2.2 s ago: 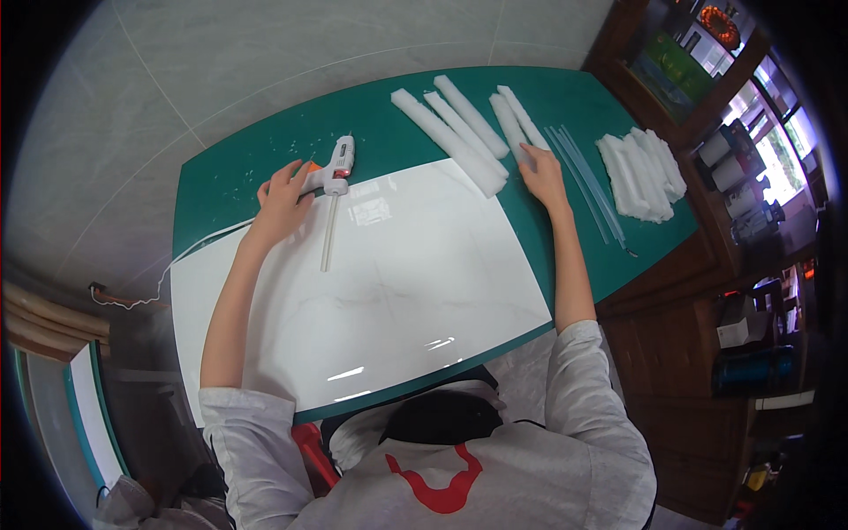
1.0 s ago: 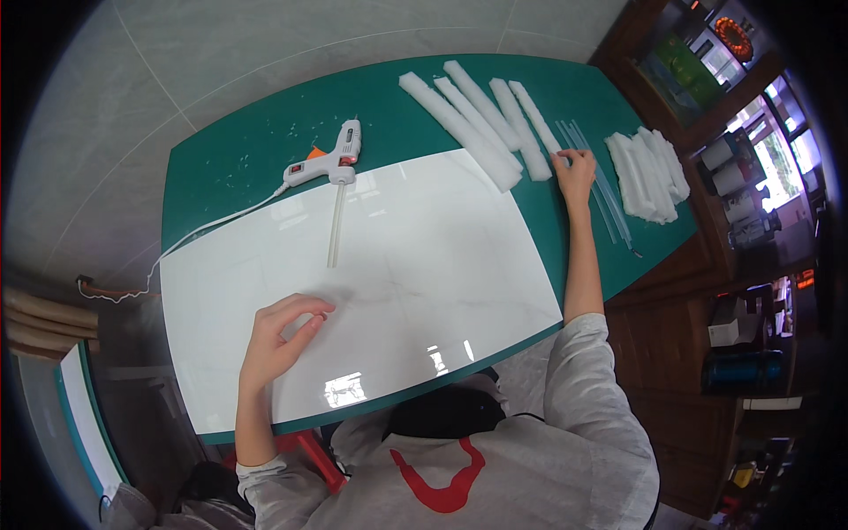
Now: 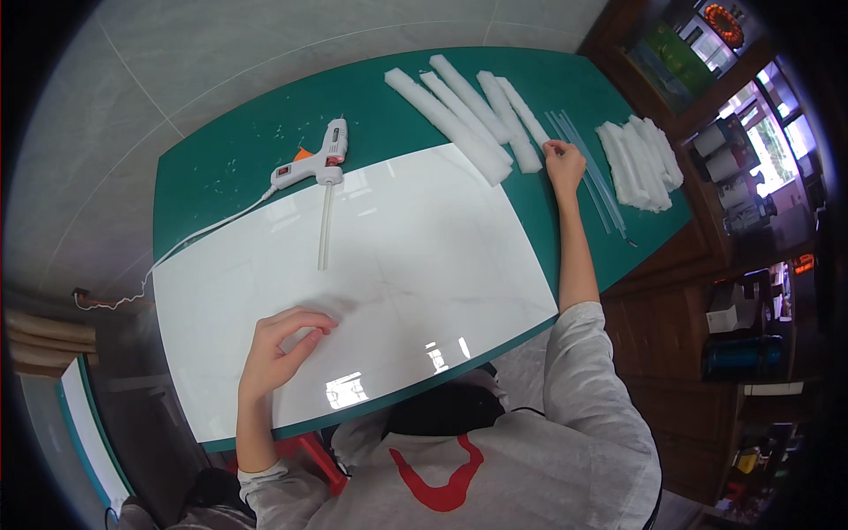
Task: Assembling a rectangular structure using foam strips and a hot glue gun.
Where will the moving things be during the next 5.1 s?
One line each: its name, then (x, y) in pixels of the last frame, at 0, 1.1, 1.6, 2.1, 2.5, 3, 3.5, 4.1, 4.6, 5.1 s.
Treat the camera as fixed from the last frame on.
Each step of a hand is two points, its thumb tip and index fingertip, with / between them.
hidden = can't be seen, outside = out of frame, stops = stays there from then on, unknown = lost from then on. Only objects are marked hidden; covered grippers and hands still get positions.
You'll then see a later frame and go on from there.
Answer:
white foam strip: (526, 115) (527, 117) (529, 119) (537, 136) (546, 156) (544, 157) (544, 157) (538, 143) (535, 134) (539, 147)
right hand: (547, 147)/(549, 144) (543, 146)/(545, 143) (552, 145)/(553, 146) (572, 137)/(572, 140) (587, 136)/(581, 134) (587, 141)/(585, 141) (559, 135)/(561, 132) (529, 123)/(534, 116) (543, 120)/(543, 119) (560, 112)/(553, 112)

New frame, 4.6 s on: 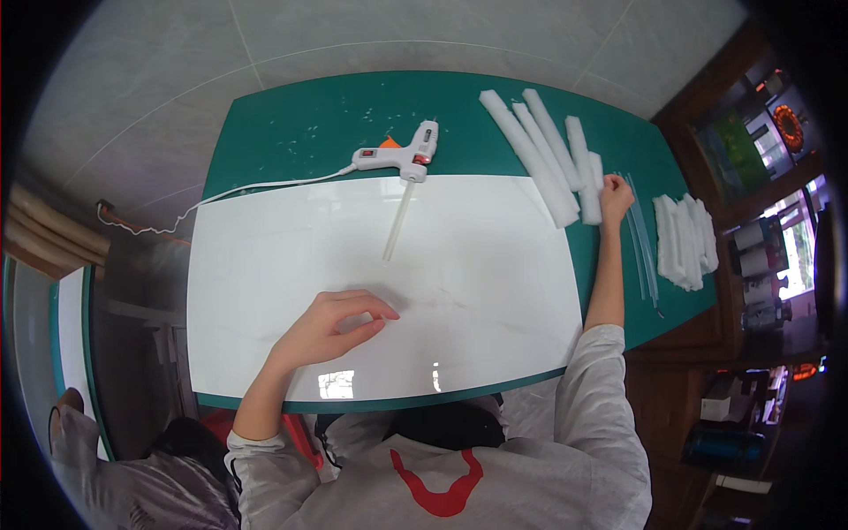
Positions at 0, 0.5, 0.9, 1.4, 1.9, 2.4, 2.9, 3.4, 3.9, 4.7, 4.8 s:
white foam strip: (600, 189) (601, 202) (601, 202) (601, 202) (601, 202) (600, 199) (601, 200) (601, 200) (605, 196) (607, 211) (612, 215)
right hand: (609, 179)/(610, 178) (626, 175)/(620, 173) (638, 179)/(633, 176) (636, 181)/(634, 180) (618, 177)/(620, 171) (599, 177)/(603, 176) (618, 176)/(613, 175) (633, 181)/(628, 172) (639, 185)/(635, 175) (620, 176)/(615, 174) (619, 177)/(616, 177)

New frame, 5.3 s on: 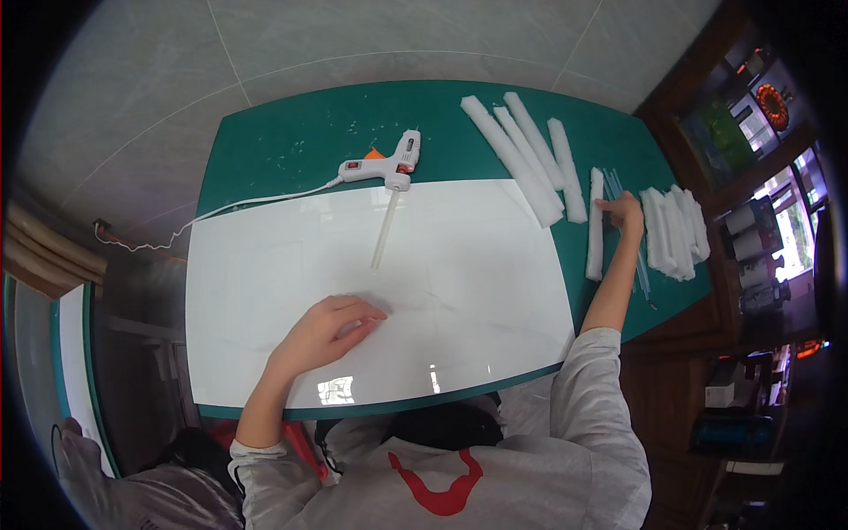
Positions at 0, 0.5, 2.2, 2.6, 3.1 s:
white foam strip: (596, 223) (606, 204) (581, 187) (602, 198) (611, 191)
left hand: (369, 327)/(378, 320) (370, 326)/(379, 320) (368, 325)/(377, 318) (370, 329)/(379, 322) (403, 391)/(417, 383)
right hand: (600, 202)/(616, 203) (609, 193)/(613, 196) (616, 150)/(611, 155) (643, 146)/(637, 144) (682, 148)/(673, 146)

